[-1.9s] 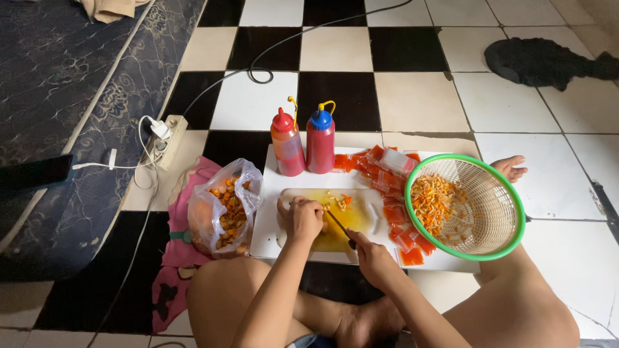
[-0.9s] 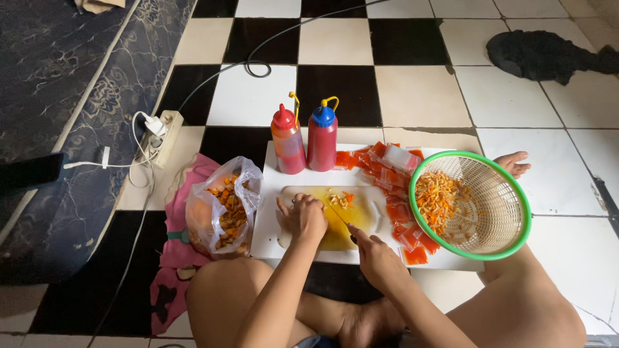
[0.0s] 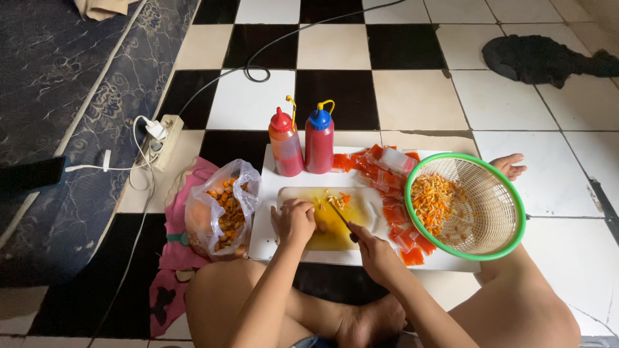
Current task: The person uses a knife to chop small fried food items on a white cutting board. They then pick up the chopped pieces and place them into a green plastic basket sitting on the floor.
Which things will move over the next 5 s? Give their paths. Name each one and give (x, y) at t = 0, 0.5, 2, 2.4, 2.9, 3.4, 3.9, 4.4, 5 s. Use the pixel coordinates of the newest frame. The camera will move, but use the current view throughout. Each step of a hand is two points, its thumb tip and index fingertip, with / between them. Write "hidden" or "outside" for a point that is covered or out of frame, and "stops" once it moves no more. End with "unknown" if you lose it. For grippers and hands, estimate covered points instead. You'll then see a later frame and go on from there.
kitchen knife with red and black handle: (345, 222) (347, 218) (341, 218) (337, 221) (338, 228) (333, 220) (337, 228) (331, 220) (340, 233)
left hand: (312, 211)/(313, 210) (326, 225)/(325, 220) (321, 211)/(322, 210) (318, 207)/(322, 208) (314, 207)/(321, 207) stops
right hand: (360, 241)/(348, 223) (362, 242)/(352, 221) (350, 239)/(345, 220) (348, 245)/(343, 222) (353, 249)/(344, 229) (346, 238)/(337, 220) (353, 252)/(344, 231) (341, 237)/(334, 220) (357, 255)/(343, 234)

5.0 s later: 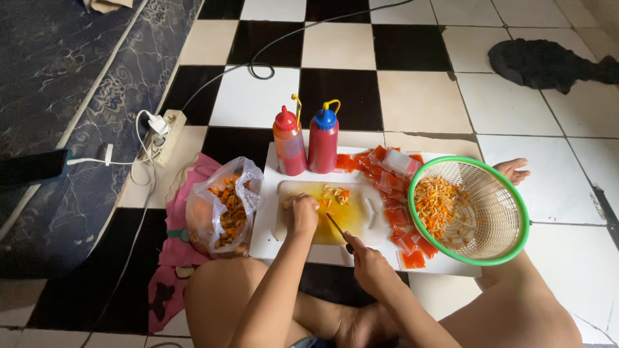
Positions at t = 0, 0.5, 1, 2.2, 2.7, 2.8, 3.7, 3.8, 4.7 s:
kitchen knife with red and black handle: (341, 233) (333, 219) (339, 230) (337, 220) (338, 219) (337, 218) (333, 214) (333, 213) (344, 218)
right hand: (358, 255)/(345, 233) (346, 238)/(337, 218) (354, 252)/(343, 232) (351, 243)/(343, 222) (351, 242)/(343, 220) (350, 241)/(342, 220) (344, 234)/(335, 213) (349, 238)/(336, 214) (354, 238)/(347, 217)

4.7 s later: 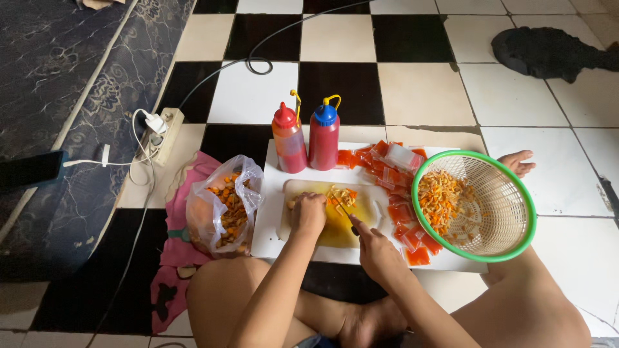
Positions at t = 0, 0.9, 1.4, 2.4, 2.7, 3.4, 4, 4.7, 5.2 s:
kitchen knife with red and black handle: (348, 217) (351, 229) (342, 215) (343, 220) (335, 214) (336, 217) (344, 230) (342, 217) (345, 216)
left hand: (318, 204)/(325, 203) (322, 215)/(324, 205) (317, 203)/(322, 206) (320, 204)/(322, 205) (316, 206)/(320, 204) (318, 210)/(320, 198) (321, 216)/(318, 206) (322, 218)/(323, 215) (314, 209)/(316, 206)
right hand: (359, 237)/(351, 216) (369, 255)/(357, 230) (357, 242)/(343, 213) (357, 242)/(344, 222) (341, 234)/(336, 211) (348, 238)/(339, 216) (362, 253)/(350, 231) (354, 242)/(345, 218) (356, 240)/(351, 220)

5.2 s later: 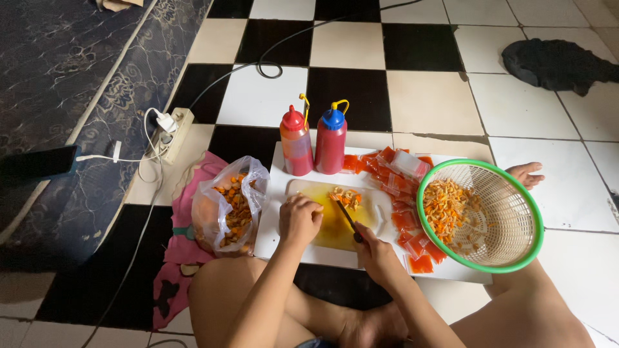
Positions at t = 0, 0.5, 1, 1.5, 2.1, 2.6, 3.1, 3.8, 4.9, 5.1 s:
kitchen knife with red and black handle: (349, 220) (343, 223) (343, 222) (351, 232) (342, 224) (339, 219) (343, 222) (344, 220) (380, 208) (372, 212)
left hand: (319, 213)/(321, 209) (325, 209)/(325, 209) (324, 211)/(326, 207) (326, 210)/(328, 210) (325, 210)/(327, 209) (323, 207)/(327, 208) (324, 206)/(323, 206) (318, 212)/(322, 203) (348, 217)/(348, 190) (355, 214)/(353, 196)
right hand: (360, 245)/(356, 224) (355, 248)/(348, 223) (356, 244)/(348, 222) (366, 256)/(356, 235) (354, 249)/(346, 226) (347, 241)/(339, 217) (358, 246)/(346, 224) (359, 245)/(348, 221) (388, 230)/(381, 208) (384, 233)/(374, 212)

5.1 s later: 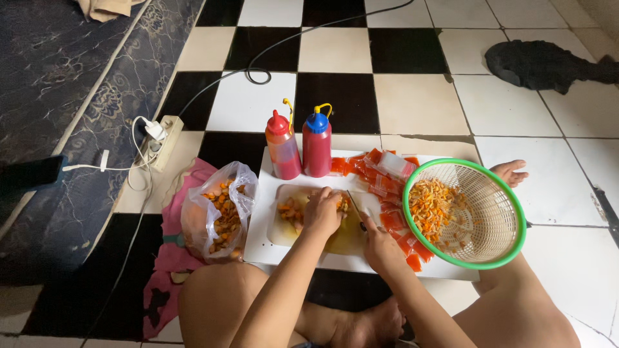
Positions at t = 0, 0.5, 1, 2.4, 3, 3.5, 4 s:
kitchen knife with red and black handle: (358, 213) (345, 208) (458, 190) (343, 225) (346, 228) (359, 215) (493, 224)
pile of chopped orange food pieces: (341, 204) (332, 200) (437, 177) (461, 235) stops
small handful of chopped orange food: hidden hidden (336, 209) (322, 212) (332, 212) (343, 192) (466, 218)
left hand: (343, 215)/(340, 198) (333, 204)/(333, 195) (442, 182)/(445, 169) (321, 222)/(319, 195) (336, 219)/(334, 212) (348, 198)/(344, 187) (461, 228)/(461, 228)
right hand: (370, 233)/(360, 212) (356, 228)/(348, 209) (473, 221)/(467, 196) (350, 237)/(346, 224) (358, 253)/(356, 240) (368, 236)/(366, 221) (504, 250)/(504, 233)

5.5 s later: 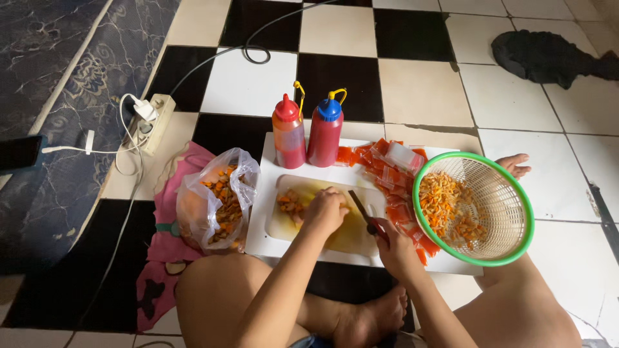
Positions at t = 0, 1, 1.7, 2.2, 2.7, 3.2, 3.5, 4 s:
kitchen knife with red and black handle: (365, 214) (385, 199) (370, 211) (361, 226) (364, 225) (387, 214) (508, 208) (519, 206)
pinch of chopped orange food scraps: hidden hidden hidden (332, 207) (332, 206) (354, 188) (464, 175) (470, 202)
left hand: (345, 210)/(345, 206) (347, 194)/(346, 192) (348, 207)/(347, 204) (336, 213)/(336, 201) (332, 213)/(334, 201) (356, 193)/(358, 185) (466, 182)/(469, 171) (475, 203)/(475, 202)
right hand: (376, 237)/(374, 219) (392, 216)/(391, 197) (382, 234)/(378, 212) (378, 246)/(370, 228) (382, 240)/(373, 222) (400, 232)/(394, 211) (527, 235)/(520, 211) (530, 230)/(533, 214)

